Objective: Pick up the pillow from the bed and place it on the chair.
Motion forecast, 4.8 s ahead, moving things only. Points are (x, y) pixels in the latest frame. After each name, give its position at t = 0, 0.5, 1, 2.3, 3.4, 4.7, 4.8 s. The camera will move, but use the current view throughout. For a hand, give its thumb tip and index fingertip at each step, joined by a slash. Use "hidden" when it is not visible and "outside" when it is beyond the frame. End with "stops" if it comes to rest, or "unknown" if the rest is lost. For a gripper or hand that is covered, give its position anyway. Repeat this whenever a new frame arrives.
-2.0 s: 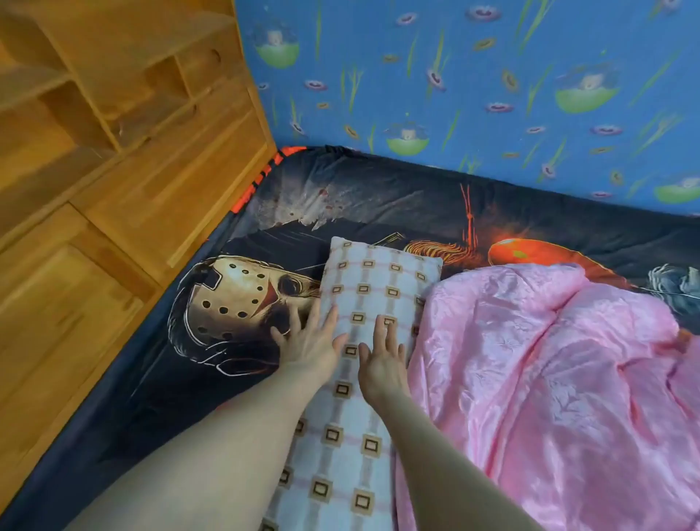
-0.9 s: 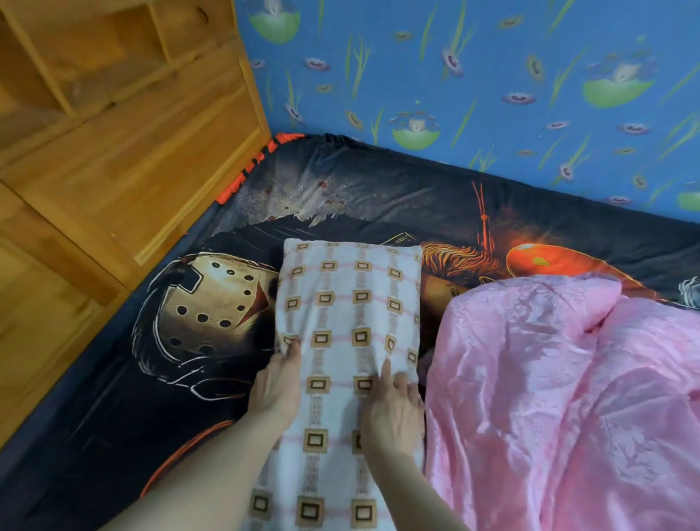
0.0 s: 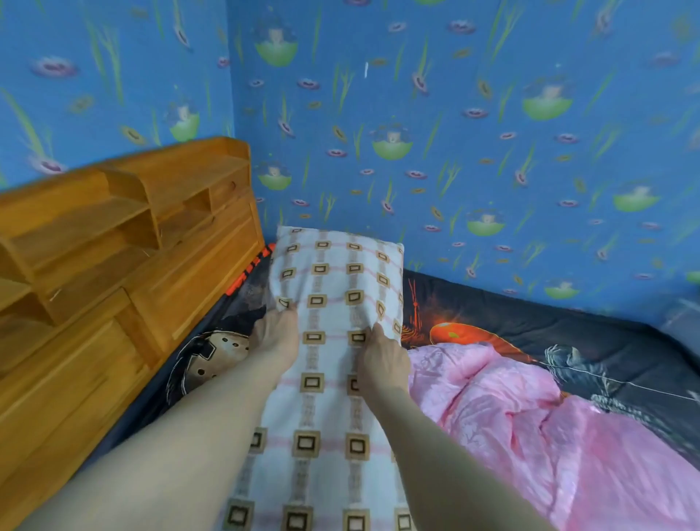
white pillow with brown squares: (326, 389) (389, 443) outside hidden hidden hidden hidden
left hand: (280, 315)/(284, 306) (366, 315)/(363, 321) (611, 444)/(584, 444) unknown
right hand: (379, 343)/(374, 332) (483, 378)/(474, 362) outside unknown

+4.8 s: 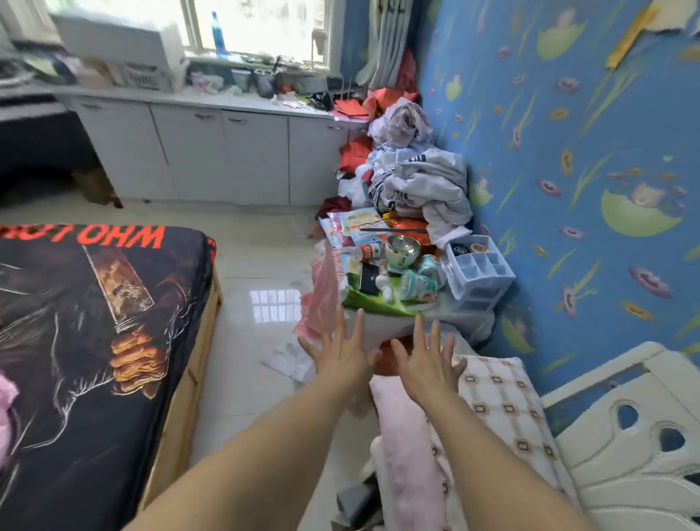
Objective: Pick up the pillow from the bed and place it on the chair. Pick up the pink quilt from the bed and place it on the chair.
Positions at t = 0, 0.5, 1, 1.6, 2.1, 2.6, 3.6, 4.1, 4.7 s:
pink satin quilt: (5, 416) (5, 416) (5, 416) (5, 416) outside outside outside outside (293, 344)
left hand: (380, 346)/(359, 305) (77, 333)/(38, 298) outside outside outside outside outside outside (129, 157)/(160, 141)
right hand: (397, 338)/(420, 314) (94, 318)/(131, 278) outside outside outside outside outside outside (326, 176)/(313, 148)

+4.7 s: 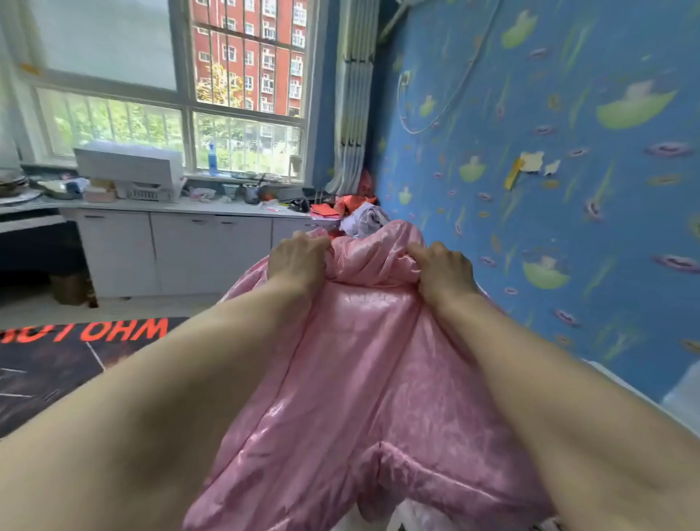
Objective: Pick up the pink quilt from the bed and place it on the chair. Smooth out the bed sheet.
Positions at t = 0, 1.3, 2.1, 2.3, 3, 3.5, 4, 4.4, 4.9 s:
pink satin quilt: (361, 378) (676, 486) (583, 506) (588, 500) (582, 450) (582, 450) (582, 450) hidden hidden
left hand: (318, 258)/(326, 250) outside (592, 453)/(604, 453) (594, 454)/(612, 451) (618, 416)/(627, 372) (512, 338)/(505, 299) (357, 308)/(343, 268) (182, 340)/(147, 291) outside
right hand: (414, 262)/(402, 250) outside (626, 520)/(631, 506) (644, 521)/(654, 500) (633, 422)/(678, 403) (522, 353)/(543, 313) (373, 313)/(376, 273) (216, 340)/(211, 282) outside

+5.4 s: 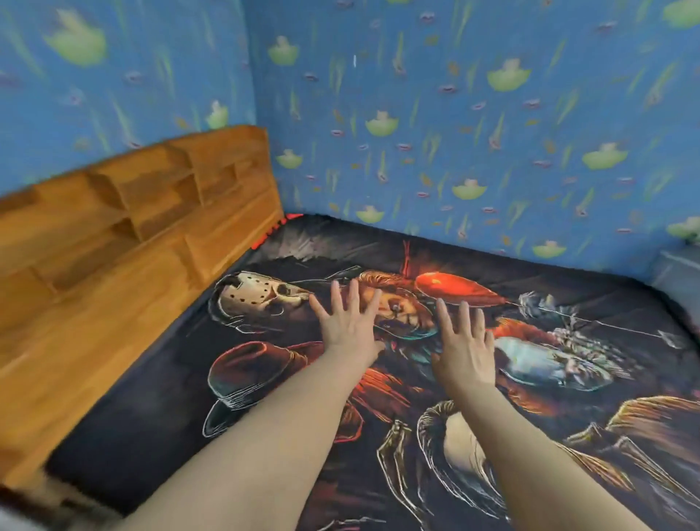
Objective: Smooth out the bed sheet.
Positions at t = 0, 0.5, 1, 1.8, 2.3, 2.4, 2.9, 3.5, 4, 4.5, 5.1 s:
black horror-print bed sheet: (416, 378) (416, 378) (416, 378) (277, 315) (273, 318) (267, 321) (263, 337) (249, 378) (288, 390) (365, 401) (430, 435)
left hand: (388, 339)/(378, 283) (239, 312)/(228, 271) (231, 309)/(226, 285) (239, 312)/(238, 299) (214, 308)/(222, 296) (200, 312)/(217, 301) (187, 354)/(188, 338) (126, 455)/(148, 405) (217, 415)/(228, 389) (311, 454)/(328, 437) (431, 528)/(447, 503)
right hand: (436, 348)/(445, 295) (293, 302)/(294, 269) (267, 311)/(271, 292) (286, 296)/(300, 295) (243, 303)/(251, 295) (207, 324)/(212, 314) (196, 351)/(205, 337) (161, 423)/(169, 401) (228, 410)/(239, 392) (363, 476)/(380, 463) outside

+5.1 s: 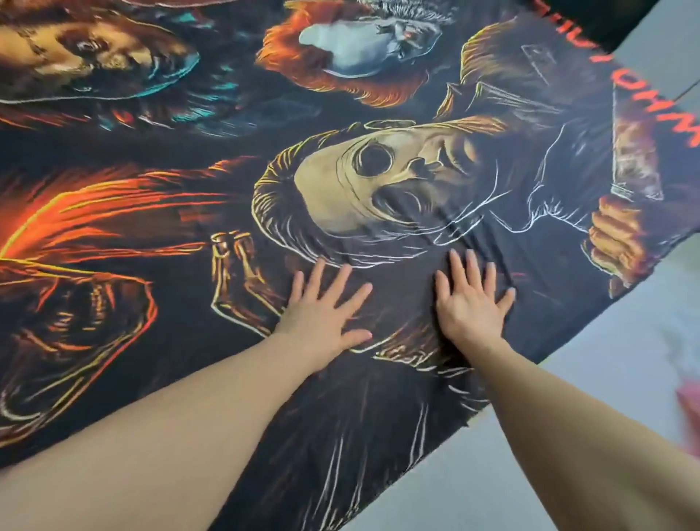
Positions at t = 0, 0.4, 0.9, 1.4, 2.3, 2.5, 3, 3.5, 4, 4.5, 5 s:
black horror-print bed sheet: (295, 208) (381, 156) (430, 124) (519, 128) (556, 89) (571, 91) (606, 80) (582, 48) (527, 18) (536, 15) (541, 12)
left hand: (371, 330)/(372, 281) (313, 201)/(286, 170) (479, 171)/(475, 141) (590, 178)/(585, 159) (602, 120)/(606, 105) (551, 85)/(525, 77) (688, 112)/(690, 97) (620, 72)/(624, 59) (551, 26)/(542, 13) (565, 29)/(562, 19) (569, 16)/(563, 0)
right hand: (442, 275)/(454, 252) (344, 259)/(340, 230) (507, 188)/(511, 163) (633, 193)/(636, 182) (624, 130)/(630, 115) (587, 122)/(579, 109) (692, 121)/(685, 113) (655, 88)/(652, 77) (556, 43)/(544, 36) (573, 30)/(567, 21) (587, 41)/(578, 43)

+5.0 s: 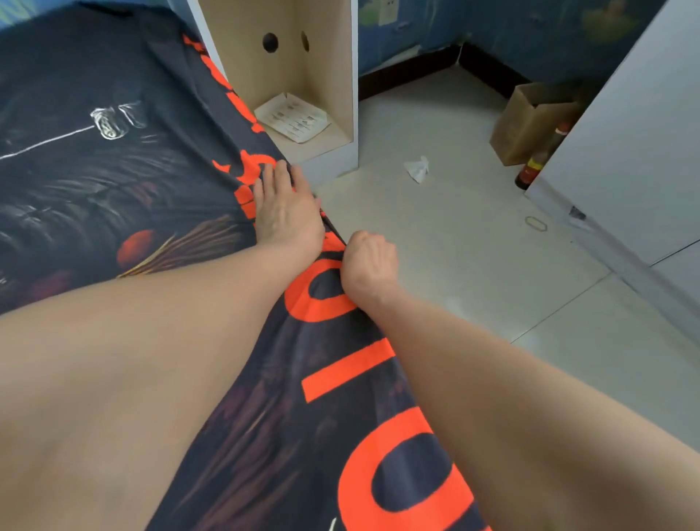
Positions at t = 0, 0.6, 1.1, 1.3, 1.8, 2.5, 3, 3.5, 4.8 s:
black horror-print bed sheet: (186, 235) (182, 229) (132, 246) (136, 248) (231, 317) (86, 464) outside hidden hidden
left hand: (311, 198)/(290, 165) (264, 170)/(249, 137) (249, 164)/(232, 132) (263, 165)/(256, 143) (295, 184)/(296, 184) outside/(387, 459) outside unknown
right hand: (363, 251)/(358, 245) (285, 170)/(274, 167) (269, 147)/(272, 155) (294, 169)/(301, 171) (326, 236)/(327, 236) outside/(429, 448) outside unknown

